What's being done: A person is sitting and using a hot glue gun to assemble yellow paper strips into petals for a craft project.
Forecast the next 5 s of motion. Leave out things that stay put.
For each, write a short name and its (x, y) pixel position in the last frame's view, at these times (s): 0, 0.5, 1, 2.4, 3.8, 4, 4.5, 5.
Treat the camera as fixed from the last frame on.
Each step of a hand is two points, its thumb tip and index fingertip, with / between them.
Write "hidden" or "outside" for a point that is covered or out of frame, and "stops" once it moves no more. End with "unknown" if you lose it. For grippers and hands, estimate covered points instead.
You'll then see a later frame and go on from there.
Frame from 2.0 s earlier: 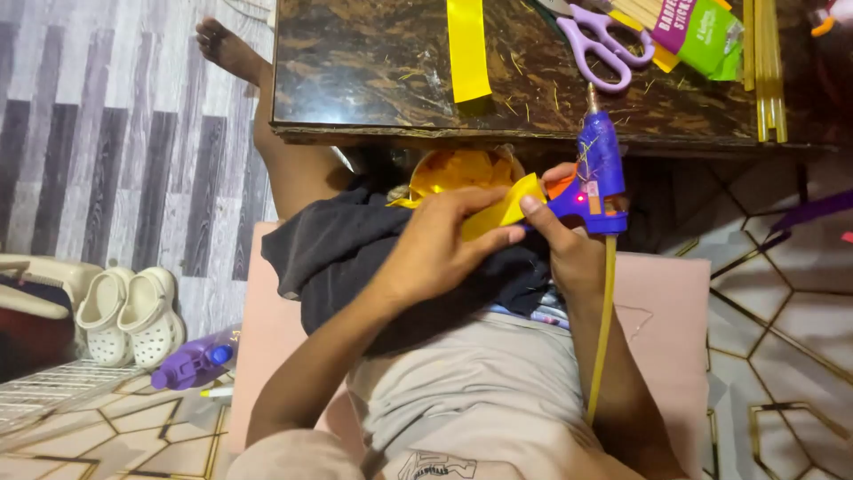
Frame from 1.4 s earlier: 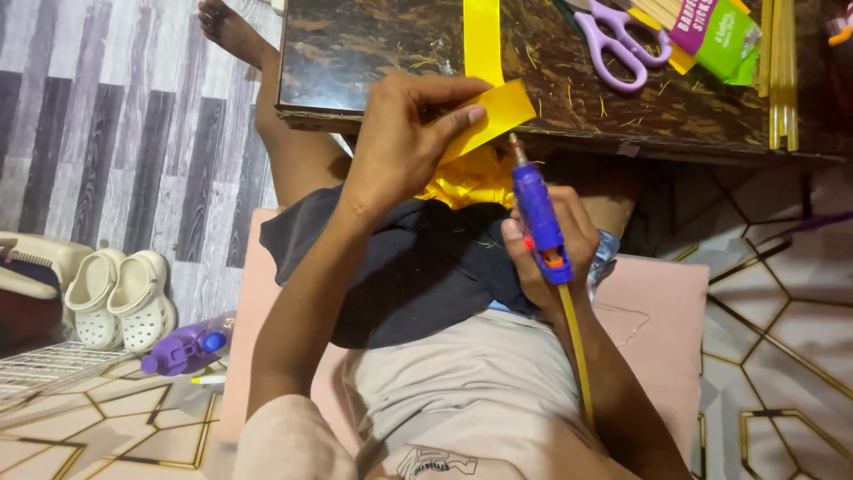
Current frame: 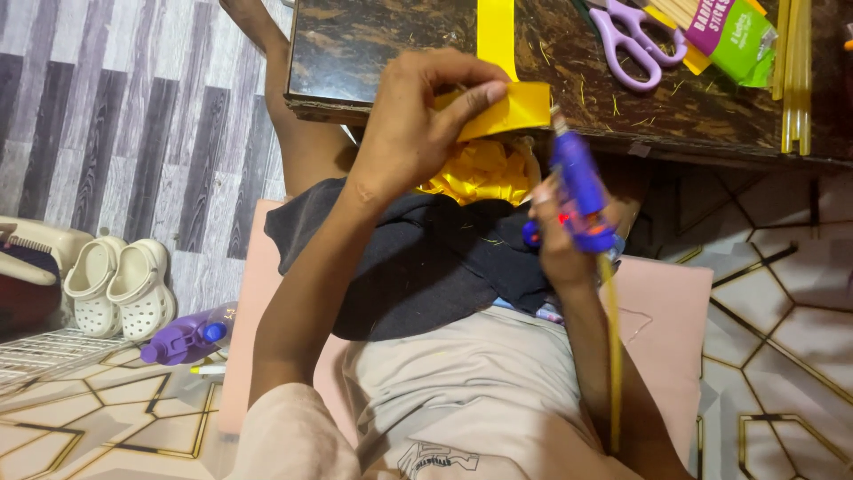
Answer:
blue hot glue gun: (580, 184) (603, 121) (598, 121) (596, 134) (541, 211) (541, 208) (543, 211) (603, 145)
yellow ribbon strip: (504, 109) (503, 151) (501, 153) (499, 164) (472, 104) (474, 105) (475, 106) (490, 156)
left hand: (508, 87)/(510, 86) (527, 132)/(530, 135) (535, 138)/(542, 139) (523, 177)/(532, 130) (484, 102)/(485, 62) (487, 105)/(487, 67) (488, 111)/(488, 67) (512, 161)/(520, 122)
right hand: (542, 186)/(544, 183) (534, 162)/(555, 152) (531, 170)/(554, 155) (558, 171)/(552, 169) (504, 207)/(529, 227) (505, 205)/(528, 225) (506, 207)/(531, 231) (553, 176)/(540, 172)

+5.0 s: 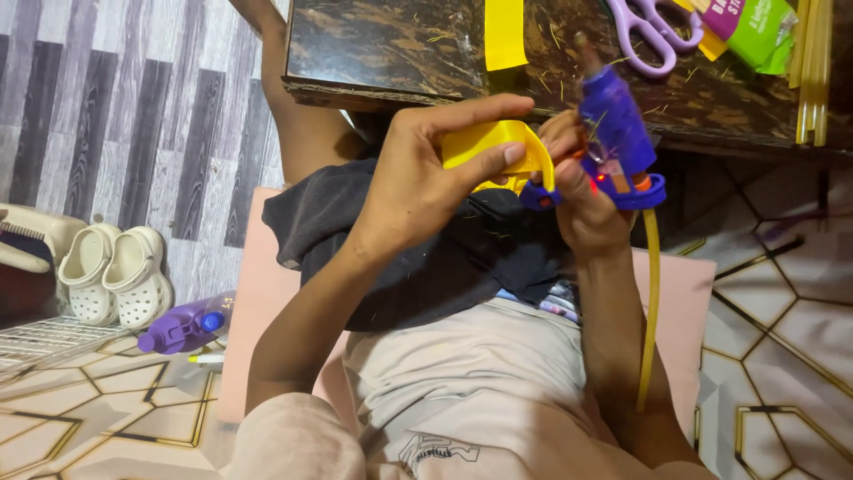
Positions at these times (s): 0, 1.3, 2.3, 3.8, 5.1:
blue hot glue gun: (617, 133) (603, 156) (531, 211) (626, 130) (619, 145)
yellow ribbon strip: (498, 144) (490, 156) (497, 101) (515, 139) (519, 150)
left hand: (522, 150)/(532, 108) (523, 165)/(520, 121) (453, 99)/(452, 85) (426, 101)/(478, 129) (501, 152)/(495, 140)
right hand: (564, 166)/(549, 161) (538, 169)/(551, 162) (496, 207)/(508, 209) (557, 144)/(568, 133) (549, 156)/(556, 152)

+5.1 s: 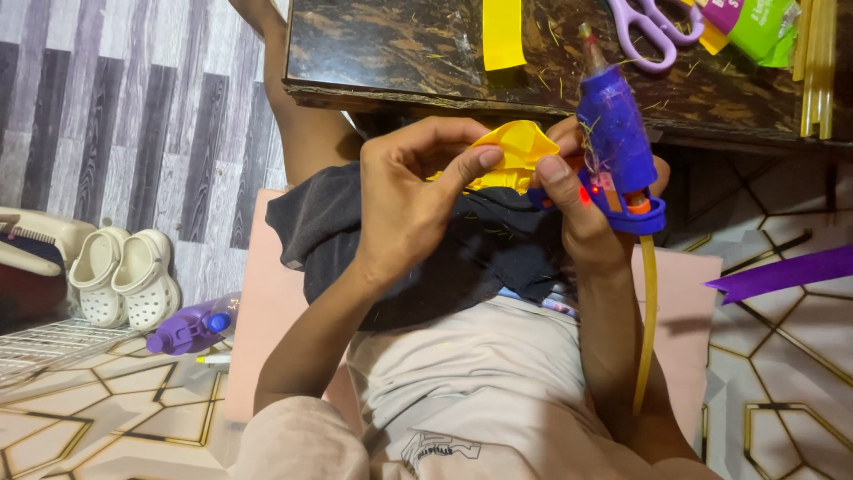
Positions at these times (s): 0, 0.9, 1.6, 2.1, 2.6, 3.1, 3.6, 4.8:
blue hot glue gun: (617, 143) (587, 211) (541, 220) (542, 221) (638, 177) (655, 155) (663, 136) (669, 140)
yellow ribbon strip: (517, 149) (511, 97) (516, 96) (514, 93) (529, 123) (540, 127) (556, 140) (524, 131)
left hand: (498, 151)/(492, 140) (479, 112)/(483, 100) (485, 115)/(489, 106) (481, 117)/(488, 107) (508, 153)/(512, 146) (519, 163)/(518, 154) (532, 173)/(530, 160) (506, 159)/(503, 123)
right hand: (547, 155)/(555, 150) (598, 157)/(576, 224) (509, 212)/(529, 227) (510, 210)/(529, 227) (530, 178)/(582, 185) (533, 179)/(585, 160) (552, 169)/(603, 162) (623, 171)/(606, 163)

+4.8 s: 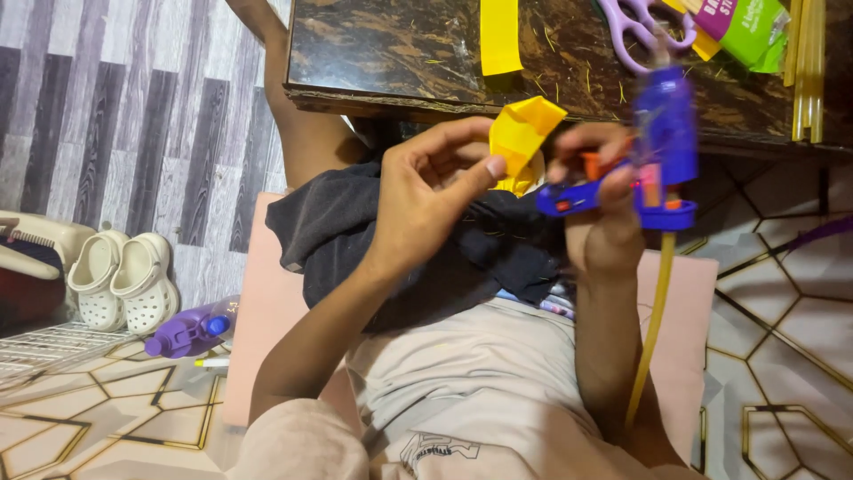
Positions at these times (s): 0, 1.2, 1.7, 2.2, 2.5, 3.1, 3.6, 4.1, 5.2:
blue hot glue gun: (664, 144) (712, 161) (713, 161) (707, 158) (687, 148) (649, 145) (558, 183) (566, 184) (622, 155)
yellow ribbon strip: (522, 135) (524, 29) hidden hidden hidden hidden hidden hidden hidden
yellow ribbon strip: hidden hidden hidden outside (618, 131) (562, 162) (523, 69) (525, 86) (517, 104)
left hand: (504, 162)/(501, 127) (647, 45)/(663, 39) (653, 39)/(662, 38) (620, 5)/outside (570, 142)/(595, 133) (547, 173)/(541, 150) (507, 63)/(508, 54) (517, 73)/(519, 70) (508, 97)/(508, 88)
right hand: (619, 174)/(602, 167) (665, 162)/(652, 170) (664, 164)/(649, 170) (663, 159)/(647, 164) (668, 150)/(628, 150) (578, 150)/(609, 146) (526, 179)/(540, 184) (531, 179)/(553, 215) (579, 156)/(587, 165)

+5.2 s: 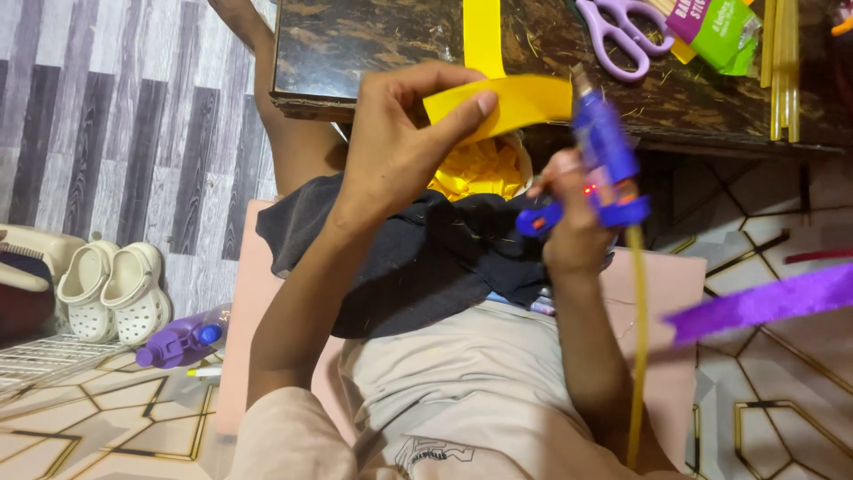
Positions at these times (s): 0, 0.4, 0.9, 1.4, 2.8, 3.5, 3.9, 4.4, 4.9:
blue hot glue gun: (606, 153) (598, 130) (611, 134) (611, 143) (625, 154) (562, 220) (567, 221) (573, 212) (624, 160)
yellow ribbon strip: (501, 104) (491, 151) (485, 153) (485, 160) (490, 160) (485, 115) (486, 119) (485, 123) (508, 169)
left hand: (491, 97)/(493, 89) (500, 140)/(503, 140) (512, 149)/(509, 143) (526, 173)/(514, 155) (528, 167)/(524, 142) (501, 111)/(502, 102) (507, 118)/(507, 106) (503, 122)/(502, 108) (535, 175)/(535, 167)
right hand: (565, 155)/(573, 164) (551, 165)/(540, 161) (539, 149)/(541, 177) (537, 151)/(551, 167) (540, 166)/(563, 171) (522, 214)/(536, 227) (523, 211)/(545, 229) (532, 204)/(540, 209) (573, 201)/(559, 176)

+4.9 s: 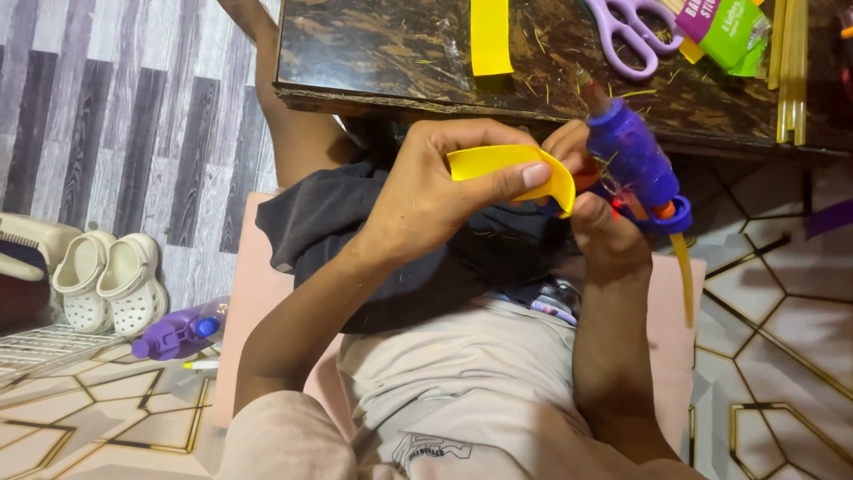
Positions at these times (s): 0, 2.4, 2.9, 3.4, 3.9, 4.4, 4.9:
blue hot glue gun: (633, 160) (558, 223) (550, 217) (553, 215) (594, 217) (668, 154) (662, 161)
yellow ribbon strip: (516, 167) (510, 94) (515, 102) (508, 94) (512, 98) (542, 152) (550, 158)
left hand: (544, 173)/(543, 165) (474, 105)/(479, 107) (483, 115)/(488, 108) (482, 112)/(487, 107) (476, 111)/(480, 115) (488, 129)/(512, 152) (537, 182)/(544, 164)
right hand: (581, 200)/(566, 175) (512, 207)/(531, 215) (512, 204)/(538, 219) (514, 205)/(539, 219) (556, 210)/(556, 223) (586, 163)/(607, 142) (578, 171)/(595, 165)

